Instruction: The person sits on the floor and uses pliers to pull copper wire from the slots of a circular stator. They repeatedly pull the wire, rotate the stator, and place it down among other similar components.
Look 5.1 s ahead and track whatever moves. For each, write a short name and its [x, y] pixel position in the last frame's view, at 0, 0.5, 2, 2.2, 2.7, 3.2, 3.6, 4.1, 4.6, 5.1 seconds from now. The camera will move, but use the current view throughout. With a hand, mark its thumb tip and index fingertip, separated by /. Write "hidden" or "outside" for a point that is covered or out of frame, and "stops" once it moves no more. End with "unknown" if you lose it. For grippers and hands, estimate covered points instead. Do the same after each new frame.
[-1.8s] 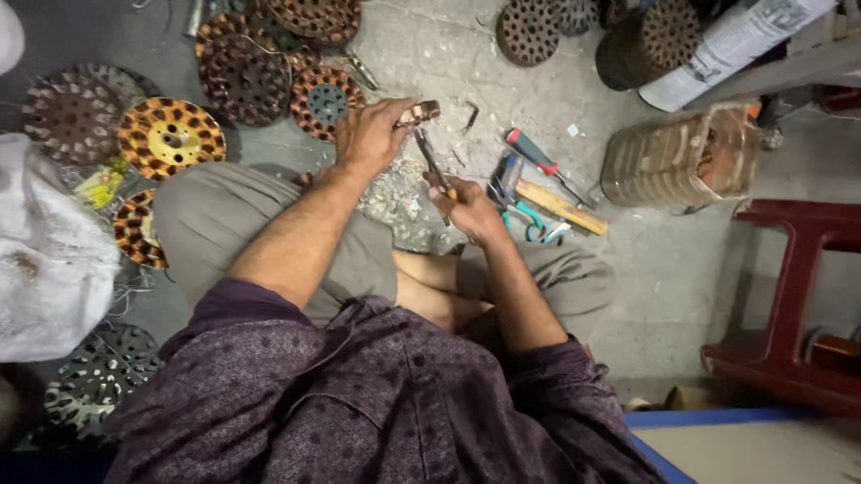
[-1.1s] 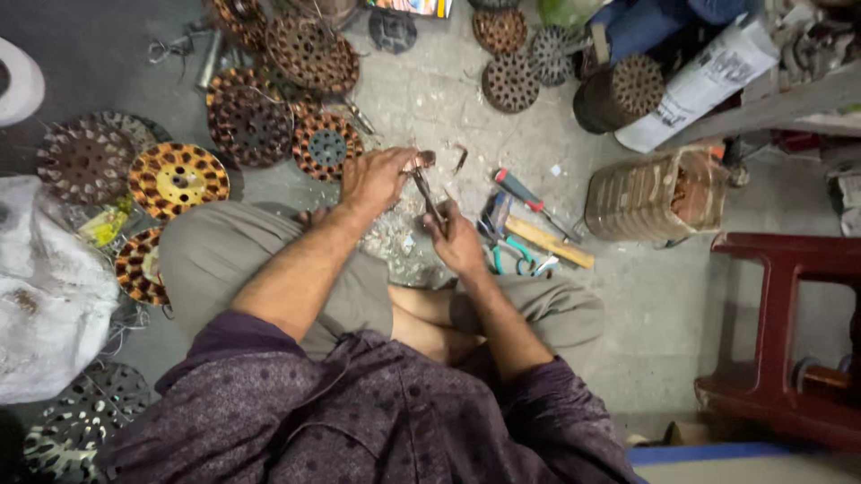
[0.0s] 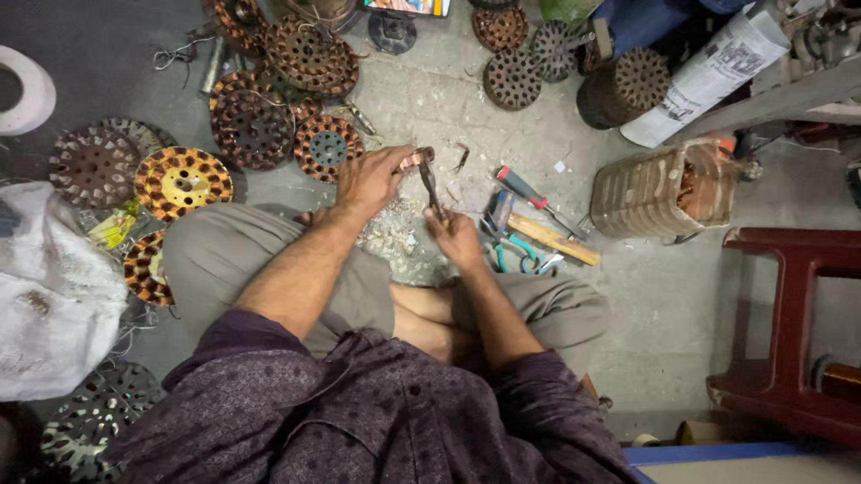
yellow-handled cutting pliers: [433, 199] [424, 200] [434, 201] [426, 205] [418, 208] [421, 211] [430, 201] [433, 201] [421, 206] [422, 208]
right hand: [420, 207]/[425, 217] [416, 222]/[416, 206] [421, 207]/[438, 223] [417, 223]/[416, 222] [412, 231]/[415, 214] [407, 222]/[426, 216] [419, 213]/[429, 217] [420, 202]/[436, 207] [412, 225]/[411, 210] [417, 219]/[426, 211]

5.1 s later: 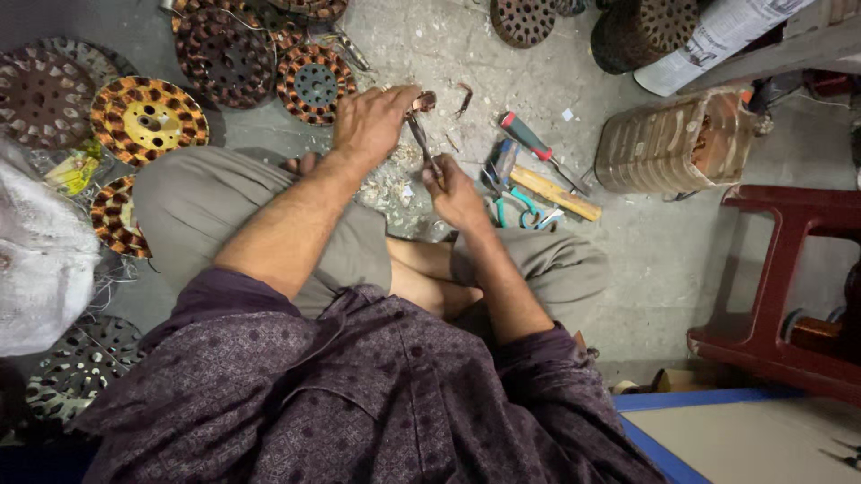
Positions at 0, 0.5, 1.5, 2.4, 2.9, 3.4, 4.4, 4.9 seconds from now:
copper-wound stator with gray center: [410, 105] [415, 97] [404, 101] [413, 98] [403, 103] [401, 99] [366, 48] [367, 52]
yellow-handled cutting pliers: [426, 155] [441, 137] [415, 155] [431, 135] [441, 148] [432, 157] [328, 190] [328, 190]
teal-handled needle-nose pliers: [506, 196] [506, 196] [506, 196] [506, 196] [506, 196] [506, 196] [496, 177] [438, 165]
left hand: [392, 103]/[414, 87] [393, 105]/[421, 79] [395, 115]/[406, 79] [393, 107]/[415, 79] [396, 118]/[402, 89] [399, 110]/[402, 85] [367, 58]/[331, 36] [369, 64]/[340, 35]
right hand: [420, 167]/[430, 159] [407, 160]/[425, 162] [416, 176]/[416, 157] [401, 154]/[424, 159] [417, 144]/[444, 166] [414, 173]/[419, 178] [483, 184]/[497, 173] [419, 175]/[430, 191]

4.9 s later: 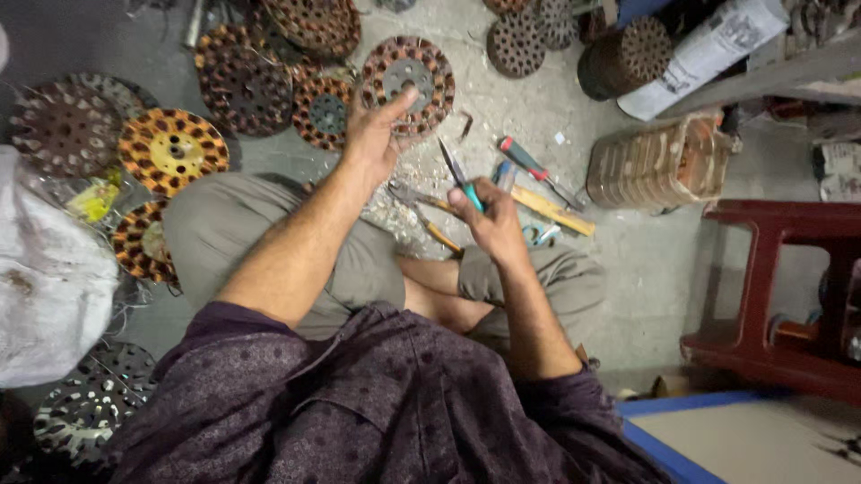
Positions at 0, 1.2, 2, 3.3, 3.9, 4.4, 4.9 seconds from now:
copper-wound stator with gray center: [406, 86] [420, 94] [431, 103] [436, 107] [414, 91] [417, 93] [424, 99]
teal-handled needle-nose pliers: [464, 186] [433, 193] [463, 193] [447, 198] [463, 196] [471, 185] [471, 185]
left hand: [411, 98]/[379, 71] [425, 98]/[415, 84] [435, 119]/[419, 87] [437, 118]/[417, 80] [420, 103]/[404, 77] [423, 104]/[411, 80] [429, 110]/[417, 81]
right hand: [455, 196]/[462, 210] [439, 195]/[417, 210] [462, 196]/[456, 225] [441, 201]/[441, 230] [450, 207]/[446, 206] [459, 196]/[459, 193] [458, 192]/[463, 208]

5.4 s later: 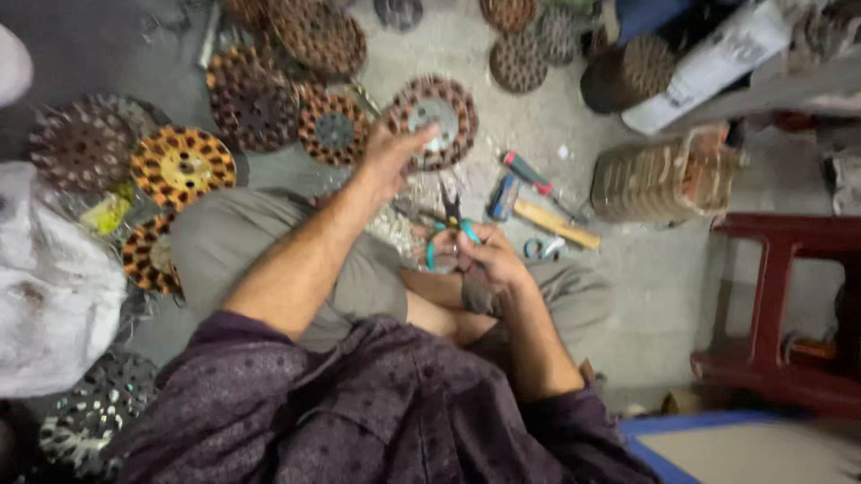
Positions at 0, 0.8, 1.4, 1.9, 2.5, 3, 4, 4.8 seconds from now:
copper-wound stator with gray center: [432, 122] [435, 119] [414, 104] [422, 110] [441, 131] [437, 117] [417, 108] [446, 131]
teal-handled needle-nose pliers: [452, 222] [445, 208] [443, 215] [465, 201] [460, 222] [444, 211] [432, 218] [467, 225]
left hand: [435, 129]/[421, 103] [437, 129]/[432, 100] [419, 113]/[405, 91] [424, 122]/[412, 99] [439, 143]/[427, 111] [434, 129]/[421, 100] [420, 116]/[404, 97] [439, 144]/[430, 108]
right hand: [463, 239]/[441, 250] [443, 214]/[439, 242] [429, 227]/[426, 223] [455, 212]/[453, 203] [469, 231]/[442, 242] [466, 212]/[439, 234] [423, 227]/[415, 230] [485, 217]/[471, 249]

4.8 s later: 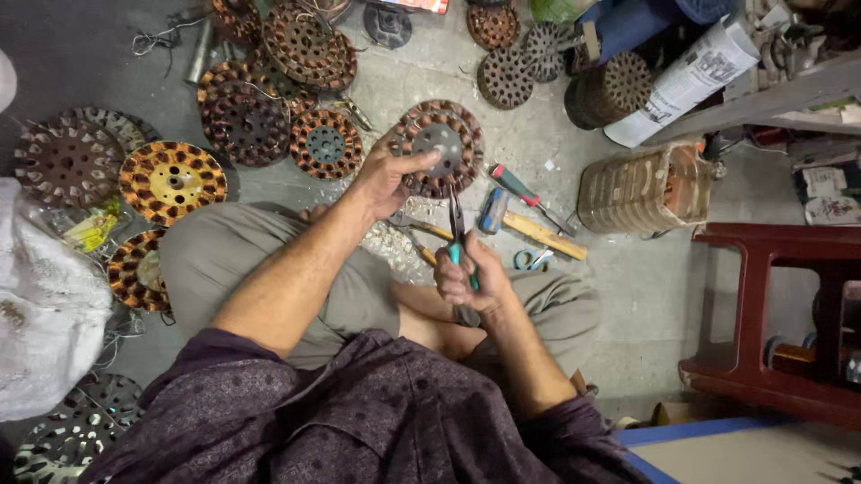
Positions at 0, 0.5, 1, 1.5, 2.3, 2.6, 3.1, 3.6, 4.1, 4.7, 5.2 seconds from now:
copper-wound stator with gray center: [437, 148] [428, 137] [429, 138] [414, 129] [432, 145] [428, 141] [427, 133] [430, 137] [408, 122] [416, 129] [421, 131]
teal-handled needle-nose pliers: [459, 239] [438, 230] [440, 225] [423, 238] [455, 236] [451, 231] [438, 223] [436, 223] [455, 223] [464, 216] [464, 217]
left hand: [431, 161]/[421, 126] [426, 149]/[415, 119] [430, 149]/[420, 113] [417, 137]/[400, 123] [428, 155]/[423, 125] [428, 147]/[417, 120] [424, 142]/[414, 119] [432, 145]/[423, 119] [412, 127]/[400, 108] [417, 135]/[407, 112] [421, 138]/[416, 117]
right hand: [477, 231]/[463, 263] [455, 238]/[428, 256] [435, 230]/[434, 258] [415, 245]/[406, 247] [474, 229]/[454, 269] [458, 254]/[435, 258] [460, 230]/[432, 247] [429, 228]/[427, 250] [441, 235]/[432, 226] [451, 226]/[449, 218] [449, 223]/[448, 242]

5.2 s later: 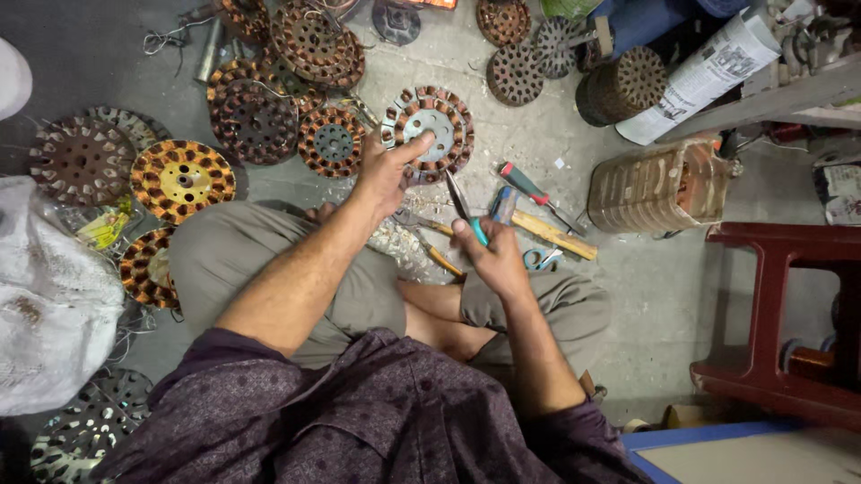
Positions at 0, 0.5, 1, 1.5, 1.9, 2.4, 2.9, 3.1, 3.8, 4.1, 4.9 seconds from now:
teal-handled needle-nose pliers: [471, 219] [452, 232] [443, 224] [441, 222] [443, 234] [470, 212] [457, 241] [448, 231] [442, 225] [429, 238] [469, 221]
left hand: [428, 140]/[423, 119] [430, 140]/[425, 119] [429, 142]/[417, 120] [435, 141]/[425, 119] [423, 132]/[407, 112] [429, 137]/[414, 111] [435, 149]/[426, 120] [435, 145]/[425, 120] [432, 140]/[430, 121] [424, 134]/[416, 114] [421, 137]/[409, 117]
right hand: [456, 226]/[455, 245] [464, 253]/[437, 255] [466, 228]/[439, 249] [435, 231]/[435, 253] [433, 249]/[425, 245] [458, 224]/[462, 225] [470, 256]/[448, 266] [466, 243]/[439, 260] [437, 228]/[431, 252] [420, 247]/[411, 251] [457, 231]/[455, 222]

